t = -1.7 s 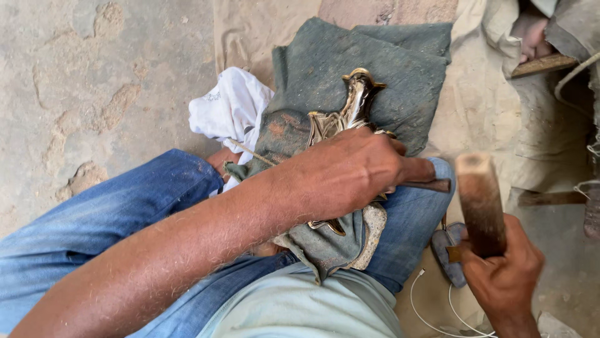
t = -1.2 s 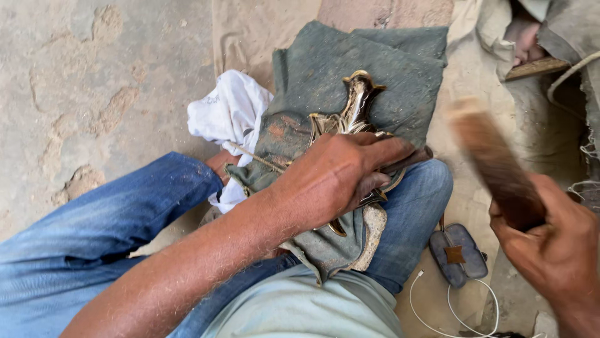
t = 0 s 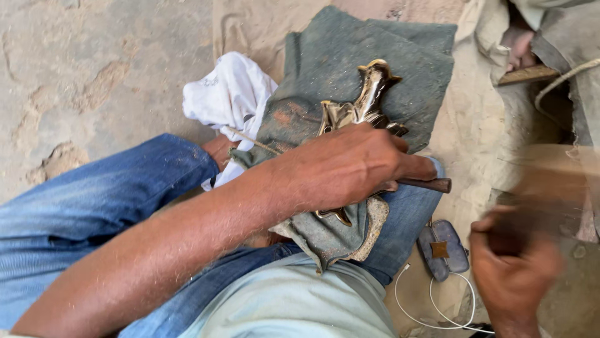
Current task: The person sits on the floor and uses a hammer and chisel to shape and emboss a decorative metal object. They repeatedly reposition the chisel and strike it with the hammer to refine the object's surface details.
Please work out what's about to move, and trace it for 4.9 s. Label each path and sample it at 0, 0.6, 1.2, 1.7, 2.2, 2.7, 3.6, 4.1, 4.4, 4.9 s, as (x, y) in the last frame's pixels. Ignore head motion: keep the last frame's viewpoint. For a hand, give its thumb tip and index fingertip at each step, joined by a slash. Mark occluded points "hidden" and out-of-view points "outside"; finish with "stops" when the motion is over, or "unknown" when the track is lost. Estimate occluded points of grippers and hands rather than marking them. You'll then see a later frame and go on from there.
wooden mallet stick: (544, 202) (563, 201) (554, 171) (558, 240) (494, 178) (555, 213) (568, 219) (471, 191) (532, 180) (423, 216)
small metal chisel: (422, 183) (410, 166) (395, 167) (405, 181) (392, 162) (384, 170) (372, 175) (356, 175) (357, 175) (273, 134)
left hand: (389, 178)/(430, 167) (394, 183)/(423, 149) (382, 188)/(411, 154) (383, 182)/(420, 163) (379, 183)/(404, 144) (372, 187)/(406, 159) (357, 186)/(379, 157) (350, 186)/(371, 159) (349, 188)/(373, 164) (287, 160)/(271, 122)
right hand: (471, 222)/(489, 212) (493, 220)/(516, 197) (499, 215)/(518, 198) (494, 220)/(511, 220) (509, 223)/(516, 196) (494, 219)/(511, 198) (510, 211)/(528, 198) (514, 224)/(515, 193) (495, 208)/(506, 196) (409, 229)/(422, 200)

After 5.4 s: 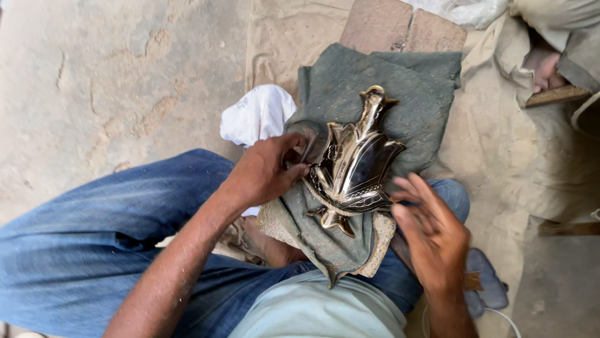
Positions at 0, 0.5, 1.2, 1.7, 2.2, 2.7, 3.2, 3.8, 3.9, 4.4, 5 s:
wooden mallet stick: (403, 252) hidden hidden (502, 174) outside (511, 3) (455, 39) (457, 19) (420, 93) (445, 68) (446, 63)
small metal chisel: (307, 150) (308, 126) (315, 126) (317, 131) (319, 131) (338, 104) (347, 98) (347, 105) (348, 104) (357, 105) (356, 105)
shiny leaf-shaped metal ornament: (356, 161) (368, 156) (353, 172) (365, 175) (362, 182) stops
grey-green cloth: (367, 131) (367, 131) (367, 131) (367, 131) (357, 124) (371, 133) stops
left hand: (306, 170)/(306, 147) (312, 140)/(316, 112) (313, 143)/(317, 133) (319, 151)/(323, 131) (323, 148)/(325, 129) (345, 122)/(339, 110) (357, 116)/(343, 101) (353, 127)/(337, 111) (355, 122)/(340, 105) (361, 125)/(354, 108) (357, 127)/(347, 108)
right hand: (397, 209)/(410, 178) (366, 212)/(370, 192) (375, 237)/(379, 195) (442, 210)/(462, 189) (361, 81)/(369, 47) (442, 78)/(466, 54) (461, 100)/(466, 46) (451, 93)/(438, 51) (450, 117)/(427, 88) (451, 140)/(438, 105) (453, 131)/(440, 95)

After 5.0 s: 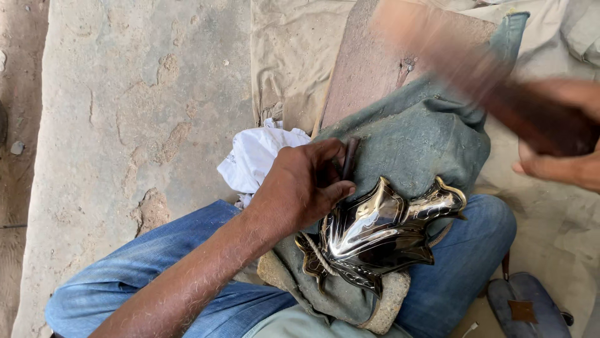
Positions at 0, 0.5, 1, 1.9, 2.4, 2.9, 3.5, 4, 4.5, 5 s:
wooden mallet stick: (483, 80) (549, 72) (495, 135) (454, 123) (560, 77) (466, 103) (492, 111) (522, 69) (547, 80) (487, 141)
small metal chisel: (348, 164) (344, 158) (340, 167) (332, 166) (338, 170) (331, 169) (331, 171) (332, 168) (335, 173) (331, 169)
left hand: (350, 191)/(338, 169) (345, 188)/(332, 168) (340, 190)/(341, 165) (335, 193)/(326, 162) (339, 191)/(338, 152) (336, 195)/(325, 167) (333, 195)/(331, 158) (338, 197)/(327, 168) (334, 196)/(330, 165) (333, 195)/(326, 167)
right hand: (504, 162)/(482, 116) (504, 164)/(489, 103) (528, 170)/(535, 143) (504, 170)/(478, 124) (517, 188)/(503, 132) (521, 172)/(485, 122) (528, 188)/(510, 148) (507, 175)/(492, 111) (517, 187)/(505, 120) (549, 179)/(509, 125)

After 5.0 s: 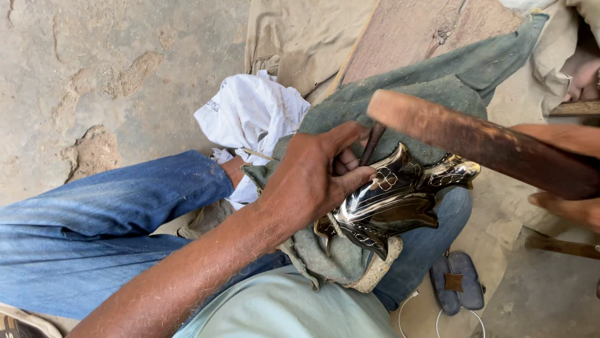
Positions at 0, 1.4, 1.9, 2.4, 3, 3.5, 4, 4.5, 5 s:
wooden mallet stick: (483, 143) (499, 157) (529, 118) (582, 149) (568, 260) (598, 107) outside (521, 252) outside
small metal chisel: (370, 148) (367, 166) (357, 166) (368, 185) (361, 169) (362, 174) (411, 142) (471, 168) (438, 131)
left hand: (369, 177)/(363, 146) (367, 190)/(376, 149) (363, 190)/(361, 152) (363, 204)/(375, 164) (358, 198)/(361, 155) (357, 201)/(361, 162) (412, 176)/(412, 146) (442, 189)/(474, 157) (435, 156)/(428, 128)
right hand: (526, 182)/(506, 132) (530, 216)/(518, 178) (504, 199)/(510, 165) (489, 212)/(498, 177) (529, 245)/(563, 222) (546, 174)/(565, 165) (508, 255)/(540, 219) (461, 278)/(485, 250) (546, 204)/(589, 166)

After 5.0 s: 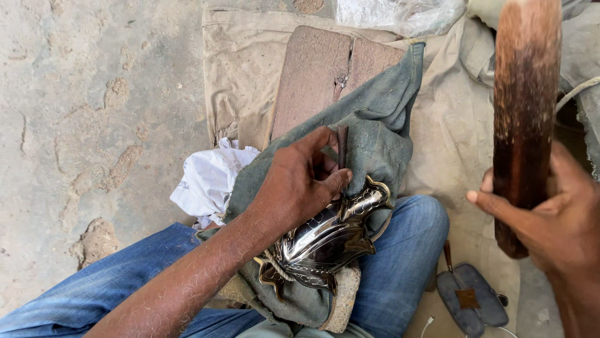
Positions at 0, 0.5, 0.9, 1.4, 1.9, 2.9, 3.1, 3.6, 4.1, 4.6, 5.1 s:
wooden mallet stick: (523, 127) (429, 101) (461, 59) (445, 85) (469, 85) (478, 91) (474, 109) (494, 112) (535, 139) (508, 122) (458, 170)
small metal chisel: (342, 155) (344, 151) (350, 155) (350, 156) (353, 155) (363, 156) (369, 155) (374, 154) (373, 160) (374, 169) (371, 174)
left hand: (346, 177)/(334, 154) (350, 173)/(340, 147) (354, 177)/(343, 154) (355, 174)/(347, 151) (356, 175)/(345, 161) (366, 179)/(363, 146) (365, 181)/(365, 144) (367, 180)/(372, 141) (364, 185)/(370, 148) (362, 192)/(369, 156) (360, 194)/(372, 160)
right hand: (480, 195)/(502, 151) (486, 141)/(459, 93) (466, 130)/(444, 74) (474, 160)/(456, 114) (474, 152)/(463, 94) (487, 150)/(482, 109) (485, 175)/(484, 137) (483, 189)/(474, 145) (481, 190)/(501, 181) (478, 193)/(479, 165) (497, 218)/(490, 191)

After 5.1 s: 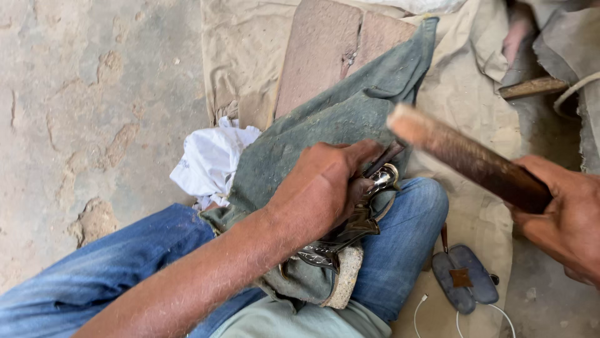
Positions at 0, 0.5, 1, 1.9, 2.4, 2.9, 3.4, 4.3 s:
wooden mallet stick: (471, 160) (477, 173) (461, 256) (415, 149) (406, 144) (510, 148) (489, 157) (536, 117)
small metal chisel: (381, 161) (387, 170) (375, 168) (302, 233) (264, 215) (334, 114) (362, 104) (361, 105)
shiny leaf-shaped metal ornament: (345, 225) (345, 225) (345, 225) (317, 209) (280, 191) (270, 191) stops
left hand: (368, 183)/(382, 147) (370, 184)/(393, 153) (366, 184)/(402, 155) (293, 249)/(308, 227) (267, 247)/(281, 215) (320, 134)/(337, 101) (338, 132)/(356, 117) (333, 132)/(362, 105)
right hand: (509, 210)/(503, 181) (514, 219)/(508, 187) (420, 280)/(434, 262) (371, 194)/(392, 172) (371, 190)/(386, 177) (431, 218)/(460, 160) (464, 202)/(481, 161) (501, 163)/(531, 113)

